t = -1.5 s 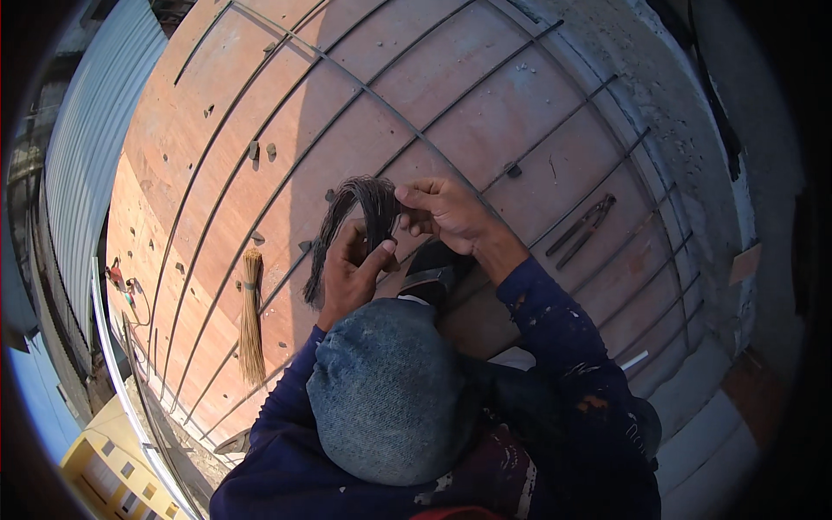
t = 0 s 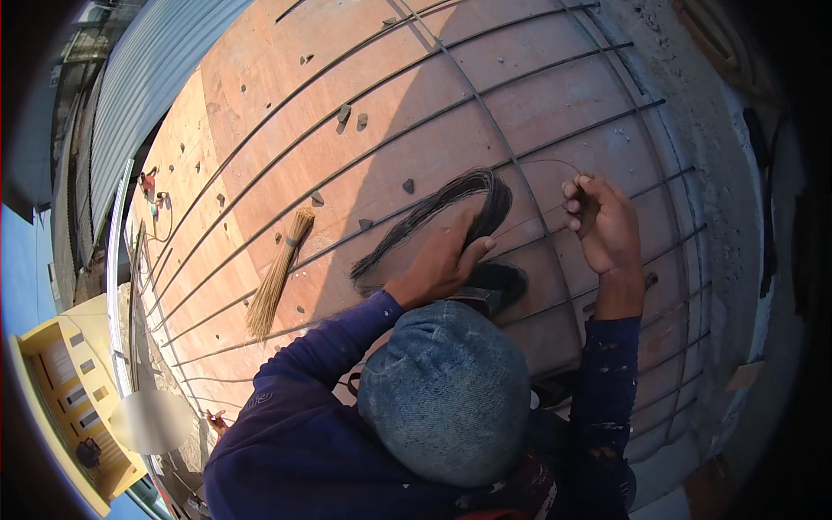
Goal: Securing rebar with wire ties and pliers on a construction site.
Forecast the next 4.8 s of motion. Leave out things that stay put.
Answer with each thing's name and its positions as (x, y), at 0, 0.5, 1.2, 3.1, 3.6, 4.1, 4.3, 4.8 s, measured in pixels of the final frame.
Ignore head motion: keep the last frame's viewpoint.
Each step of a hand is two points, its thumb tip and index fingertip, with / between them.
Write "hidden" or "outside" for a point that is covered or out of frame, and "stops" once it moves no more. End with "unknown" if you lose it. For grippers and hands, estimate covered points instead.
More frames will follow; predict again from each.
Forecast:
looped bundle of dark tie wire: (442, 214) (225, 171) (249, 219) stops
single strand of tie wire: (549, 161) (538, 147) (510, 113) hidden (556, 203) (542, 203) stops
left hand: (487, 242)/(480, 222) (145, 184)/(170, 184) (440, 138)/(515, 156) (509, 184)/(513, 194) (547, 200)/(551, 215) (540, 201)/(539, 220) (539, 205)/(535, 223) (539, 210)/(533, 228)
right hand: (584, 179)/(578, 182) (776, 224)/(773, 222) (575, 237)/(581, 224) (568, 184)/(583, 170) (572, 198)/(586, 173) (563, 199)/(574, 182) (566, 199)/(571, 184) (560, 198)/(564, 189)

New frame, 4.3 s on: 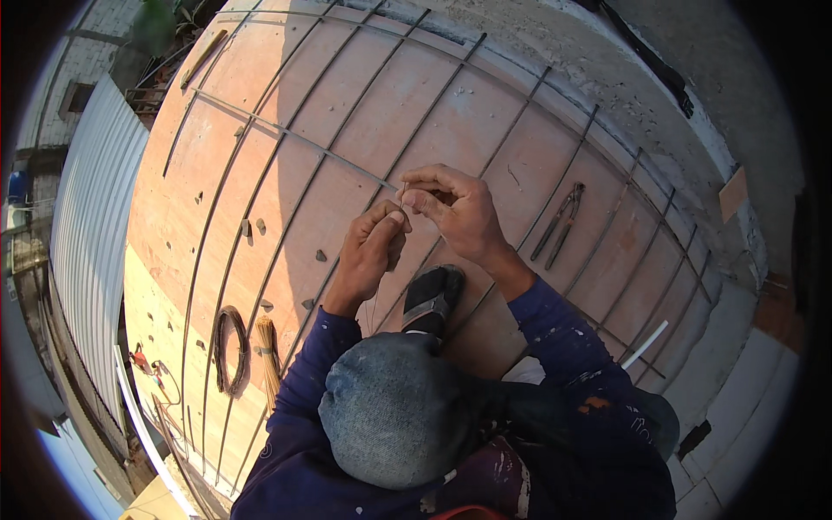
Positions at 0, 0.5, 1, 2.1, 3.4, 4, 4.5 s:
single strand of tie wire: (397, 212) (399, 211) (405, 207) (490, 215) (520, 18) hidden hidden
left hand: (396, 213)/(403, 229) (399, 217)/(405, 234) (406, 210)/(413, 225) (363, 358)/(371, 371) (403, 51)/(406, 64) (327, 167)/(335, 167) (248, 150)/(254, 157)
right hand: (409, 193)/(410, 177) (404, 197)/(407, 185) (418, 177)/(409, 181) outside/(608, 1) unknown

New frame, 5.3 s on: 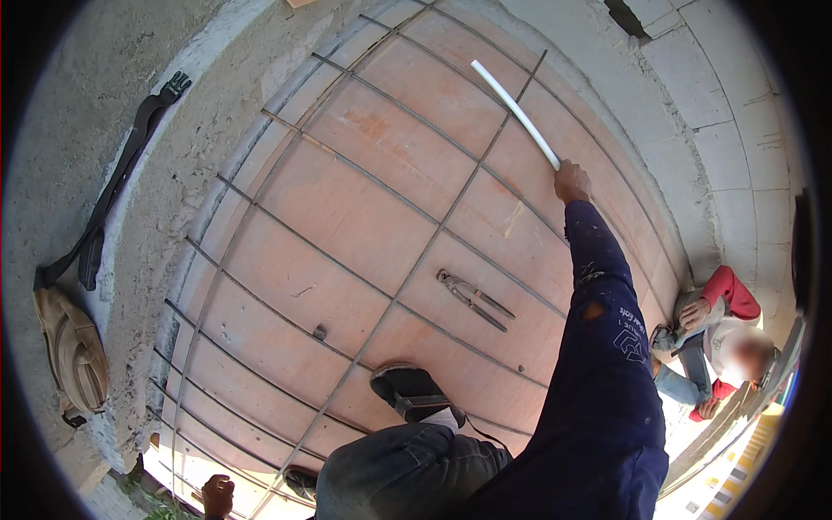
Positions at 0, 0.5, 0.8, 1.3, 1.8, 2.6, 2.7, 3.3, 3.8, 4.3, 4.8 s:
single strand of tie wire: hidden hidden hidden (418, 379) hidden hidden hidden hidden hidden (362, 342) (370, 343)
white plastic pipe: (556, 162) (561, 303) (533, 377) (527, 395) stops
long steel rebar rod: (356, 360) (356, 360) (357, 355) (332, 359) (312, 317) (338, 264) (339, 263) (313, 283) (304, 294) (282, 318) (292, 310)
left hand: (229, 482)/(227, 478) (287, 462)/(275, 448) (300, 449)/(294, 440) (279, 446)/(281, 441) (257, 440)/(257, 437) (262, 408)/(255, 401) (261, 416)/(250, 408) (238, 442)/(235, 434) (236, 445)/(232, 437) (233, 451)/(229, 444) (231, 444)/(229, 439)
right hand: (555, 169)/(565, 171) (553, 298)/(563, 301) (508, 366)/(525, 361) (363, 329)/(387, 336) (323, 278)/(325, 293) (343, 233)/(355, 243) (341, 232)/(352, 237) (332, 236)/(335, 242) (326, 244)/(331, 251) (307, 263)/(308, 273) (316, 258)/(318, 268)

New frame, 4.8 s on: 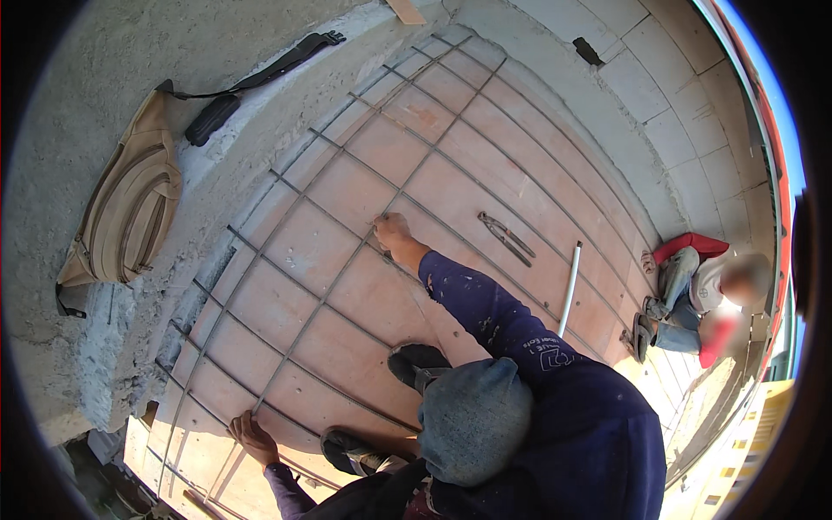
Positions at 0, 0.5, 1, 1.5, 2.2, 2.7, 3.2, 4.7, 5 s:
single strand of tie wire: (417, 294) (423, 296) (428, 298) (325, 371) (308, 409) (320, 385) (318, 370) (324, 200) (384, 205)
left hand: (252, 418)/(249, 413) (248, 413)/(246, 408) (257, 410)/(253, 403) (333, 423)/(322, 413) (305, 410)/(308, 403) (314, 390)/(316, 391) (300, 383)/(307, 375) (300, 197)/(300, 199) (298, 204)/(300, 215)
right hand: (375, 216)/(375, 225) (372, 212)/(377, 218) (383, 207)/(388, 217) (316, 315)/(313, 326) (313, 410)/(315, 403) (327, 389)/(330, 382) (336, 381)/(333, 376) (330, 197)/(327, 199) (322, 200)/(320, 202)

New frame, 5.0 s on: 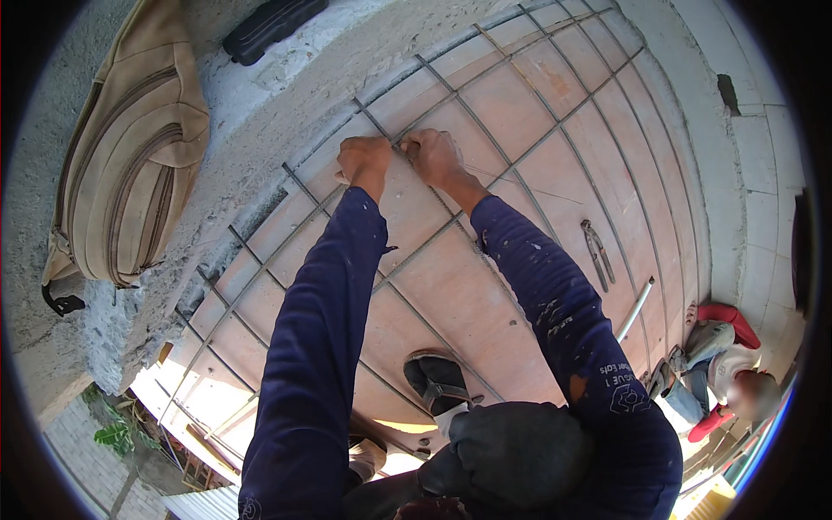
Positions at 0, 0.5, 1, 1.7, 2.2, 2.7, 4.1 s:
metal pliers: (597, 253) (597, 253) (597, 253) (597, 253) (597, 253) (597, 253) (426, 109)
single strand of tie wire: (481, 173) (421, 151) (509, 175) (504, 112) (482, 188) (496, 166) (502, 145)
left hand: (376, 141)/(375, 153) (391, 137)/(386, 136) (400, 142)/(400, 136) (402, 143)/(395, 125) (403, 141)/(401, 128) (383, 141)/(380, 127) (406, 144)/(405, 129)
right hand: (409, 146)/(405, 146) (407, 141)/(412, 144) (418, 139)/(429, 138) (409, 115)/(411, 115) (431, 136)/(439, 141) (601, 283)/(614, 264) (475, 85)/(466, 77)

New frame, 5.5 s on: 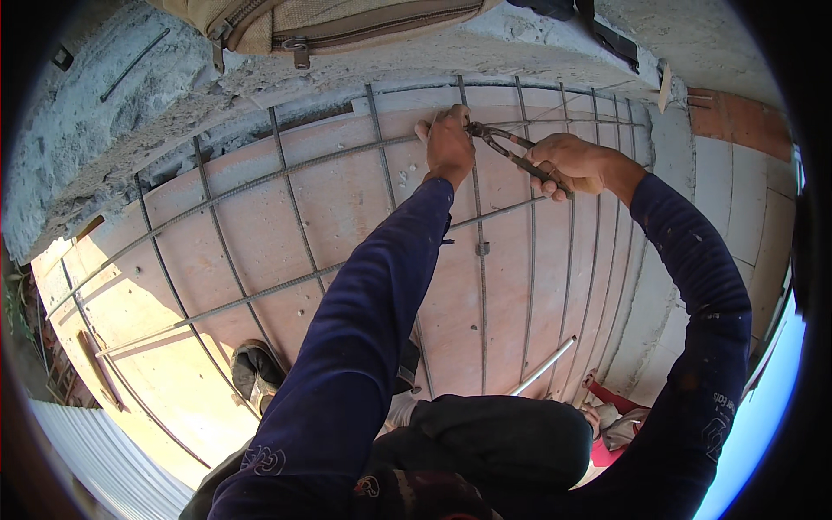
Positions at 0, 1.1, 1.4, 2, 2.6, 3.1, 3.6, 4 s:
metal pliers: (515, 151) (516, 137) (517, 140) (512, 131) (522, 154) (499, 263) (465, 302) (465, 302)
single strand of tie wire: (501, 130) (495, 205) (524, 205) (547, 137) (537, 111) (548, 170) (548, 170) (536, 178)
left hand: (461, 136)/(468, 117) (460, 135)/(466, 114) (462, 133)/(468, 114) (461, 137)/(465, 115) (453, 148)/(463, 114) (434, 245)/(441, 234) (387, 277)/(390, 260) (378, 275)/(379, 256)
right hand: (531, 154)/(532, 168) (523, 144)/(551, 169) (539, 162)/(546, 136) (543, 149)/(545, 125) (529, 183)/(555, 195) (489, 288)/(485, 291) (525, 189)/(519, 160) (523, 178)/(518, 170)

